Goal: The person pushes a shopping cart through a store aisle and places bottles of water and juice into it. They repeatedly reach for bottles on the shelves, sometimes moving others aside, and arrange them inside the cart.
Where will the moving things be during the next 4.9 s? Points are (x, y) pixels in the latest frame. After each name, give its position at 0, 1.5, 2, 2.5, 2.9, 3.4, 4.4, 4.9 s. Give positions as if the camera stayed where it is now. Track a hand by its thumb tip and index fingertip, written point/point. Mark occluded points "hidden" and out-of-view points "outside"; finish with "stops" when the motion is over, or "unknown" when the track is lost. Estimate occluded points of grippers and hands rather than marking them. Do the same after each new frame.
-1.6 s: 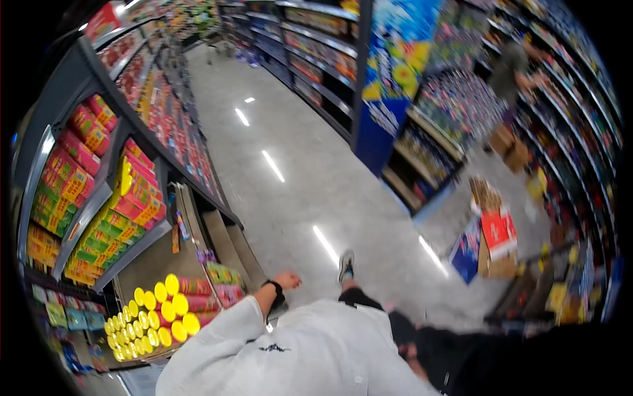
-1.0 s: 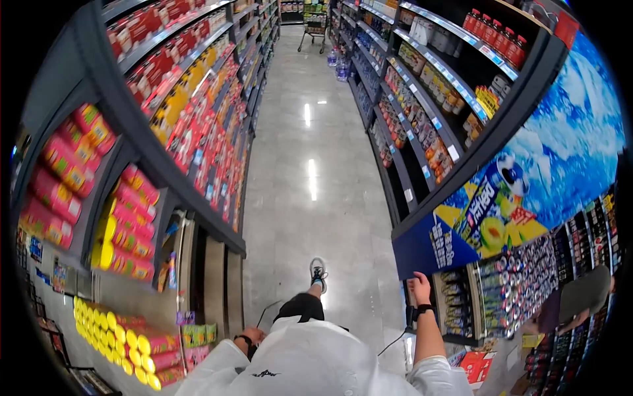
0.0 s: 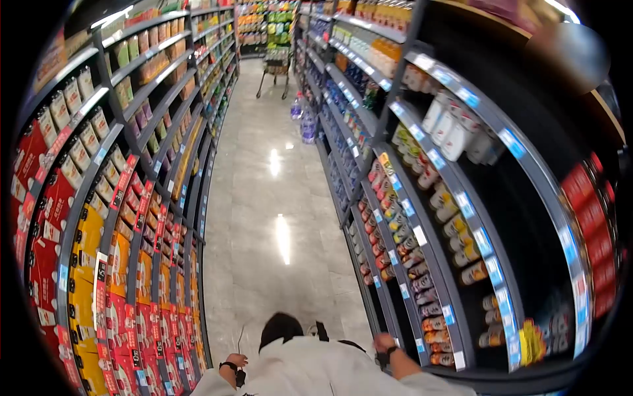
left hand: (249, 358)/(248, 357) (228, 158)/(228, 160) (233, 83)/(234, 85) (226, 99)/(225, 101) (237, 61)/(237, 63) (252, 50)/(253, 52) (260, 46)/(260, 47) (269, 44)/(269, 45)
right hand: (375, 335)/(372, 336) (301, 103)/(300, 104) (288, 116)/(290, 119) (279, 68)/(279, 70) (278, 49)/(279, 53) (283, 53)/(284, 55) (266, 53)/(265, 54) (268, 51)/(268, 52)

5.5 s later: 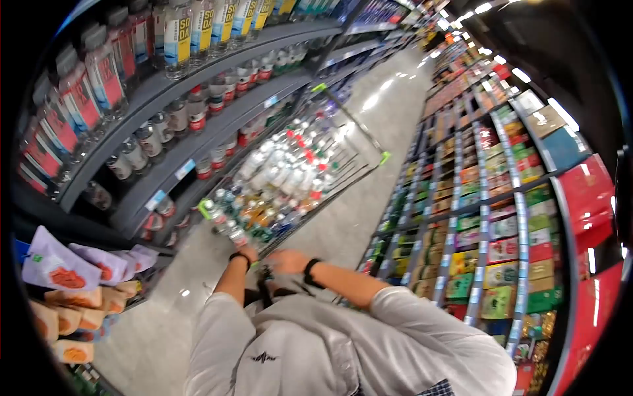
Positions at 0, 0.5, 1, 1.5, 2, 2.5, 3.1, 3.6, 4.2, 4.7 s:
metal shopping cart with green corners: (287, 180) (281, 185) (278, 186) (275, 191) (260, 198) stops
white-capped water bottle with white label: hidden hidden hidden hidden (243, 204) (227, 203) (161, 235) (144, 228) (104, 206) (107, 210)
left hand: (255, 256)/(253, 253) (253, 273)/(250, 259) (258, 275)/(250, 265) (256, 284)/(246, 278) (248, 208)/(240, 195) (234, 206)/(229, 191) (151, 229)/(143, 207) (137, 233)/(127, 204) (122, 219)/(103, 210) (132, 224)/(113, 214)
right hand: (276, 265)/(270, 255) (265, 298)/(262, 285) (300, 282)/(290, 280) (316, 249)/(308, 247) (269, 203)/(266, 200) (245, 222)/(244, 217) (177, 258)/(175, 232) (149, 240)/(137, 212) (111, 214)/(112, 198) (133, 222)/(126, 203)

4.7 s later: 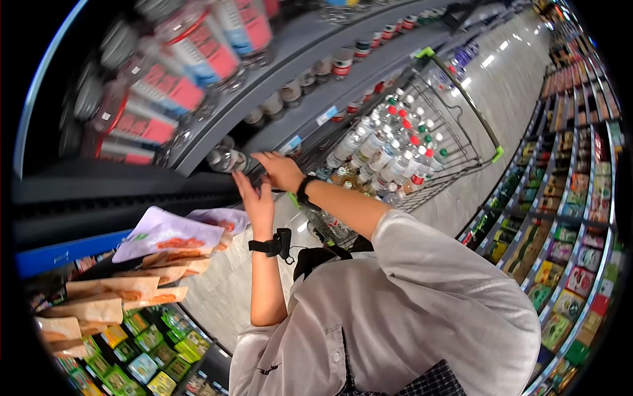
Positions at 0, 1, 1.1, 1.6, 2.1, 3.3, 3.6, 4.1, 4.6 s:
white-capped water bottle with white label: hidden (366, 155) (367, 158) (353, 215) (301, 195) (248, 138) (244, 140) stops
left hand: (266, 179)/(240, 167) (372, 149)/(368, 139) (372, 154)/(369, 143) (357, 215)/(352, 205) (283, 193)/(260, 172) (270, 160)/(240, 155) (273, 163)/(243, 156) (362, 193)/(357, 181) (407, 160)/(413, 150)
right hand: (265, 173)/(258, 154) (372, 174)/(370, 166) (371, 175)/(370, 164) (352, 229)/(345, 208) (328, 203)/(337, 177) (253, 156)/(252, 139) (252, 156)/(251, 137) (383, 179)/(383, 176) (389, 174)/(396, 170)

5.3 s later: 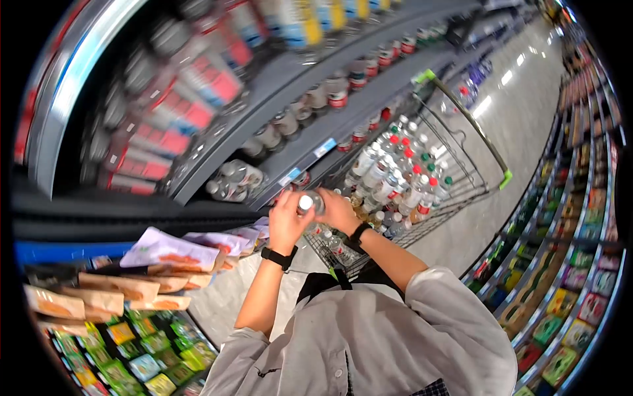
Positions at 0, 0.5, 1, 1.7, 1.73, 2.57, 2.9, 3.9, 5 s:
white-capped water bottle with white label: (312, 203) (260, 163) stops
white-capped water bottle with white label: (414, 193) (414, 193) (414, 193) (414, 193) (414, 189) (399, 212) (344, 187) (277, 145) (277, 147)
white-capped water bottle with white label: (383, 185) (383, 185) (383, 185) (383, 185) (383, 185) hidden hidden hidden (389, 202)
left hand: (312, 205)/(304, 194) (260, 193)/(236, 168) (270, 186)/(254, 162) (415, 194)/(420, 181) (418, 193)/(423, 179) (395, 235)/(398, 210) (339, 219)/(331, 192) (294, 182)/(275, 161) (402, 198)/(403, 188)
right hand: (314, 214)/(317, 188) (262, 170)/(261, 153) (273, 172)/(275, 147) (420, 196)/(419, 198) (420, 196)/(419, 197) (390, 217)/(402, 203) (334, 195)/(345, 173) (275, 157)/(280, 137) (385, 203)/(393, 191)

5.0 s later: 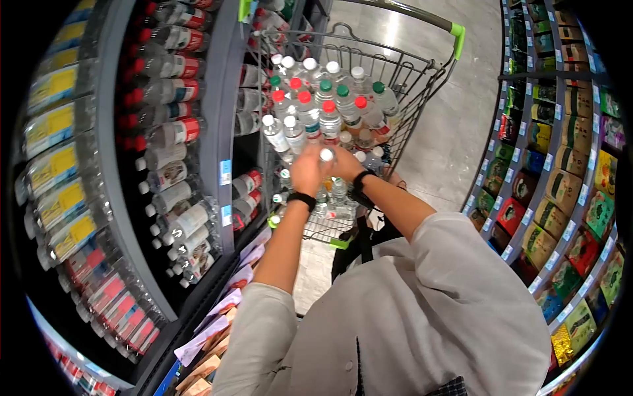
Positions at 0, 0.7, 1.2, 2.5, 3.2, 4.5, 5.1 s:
white-capped water bottle with white label: (325, 164) (218, 239) (174, 223) (182, 203) stops
white-capped water bottle with white label: (296, 136) hidden hidden (292, 136) (311, 153) (168, 188) (179, 179)
left hand: (330, 159)/(323, 148) (218, 255)/(200, 250) (204, 261)/(176, 254) (291, 148)/(278, 130) (310, 150)/(297, 146) (180, 220)/(159, 221) (206, 198)/(182, 192)
right hand: (323, 167)/(325, 146) (228, 234)/(214, 209) (185, 218)/(171, 198) (311, 156)/(309, 145) (315, 167)/(309, 137) (189, 194)/(176, 176) (196, 180)/(186, 167)

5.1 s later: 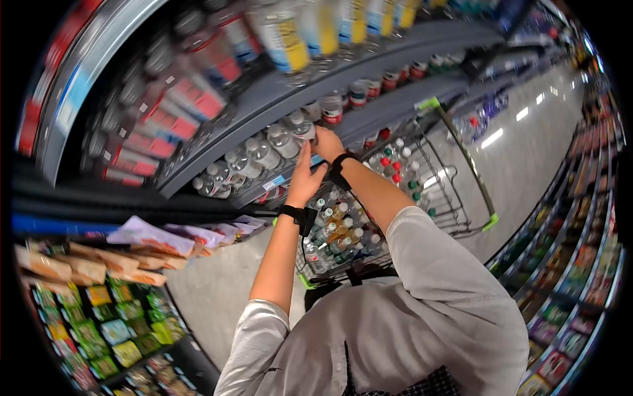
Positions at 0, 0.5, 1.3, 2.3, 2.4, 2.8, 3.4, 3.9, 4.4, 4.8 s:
white-capped water bottle with white label: hidden (355, 177) (339, 234) (346, 119) (338, 117) (316, 124) (323, 118) stops
red-capped water bottle with red and white label: (390, 205) (390, 205) (390, 205) (390, 205) (390, 205) (390, 205) (388, 205) (383, 208) (350, 228) (340, 241)
left hand: (326, 164)/(308, 140) (346, 181)/(343, 165) (347, 242)/(345, 223) (365, 133)/(370, 105) (355, 129)/(362, 103) (327, 137)/(333, 109) (328, 130)/(328, 101) (372, 202)/(380, 177) (359, 241)/(350, 224) (353, 248)/(345, 233)
right hand: (307, 143)/(311, 128) (365, 172)/(374, 163) (356, 230)/(354, 222) (345, 141)/(356, 120) (339, 136)/(349, 114) (326, 138)/(336, 116) (394, 204)/(398, 196) (395, 200)/(402, 195) (359, 223)/(362, 218) (351, 226)/(349, 215)

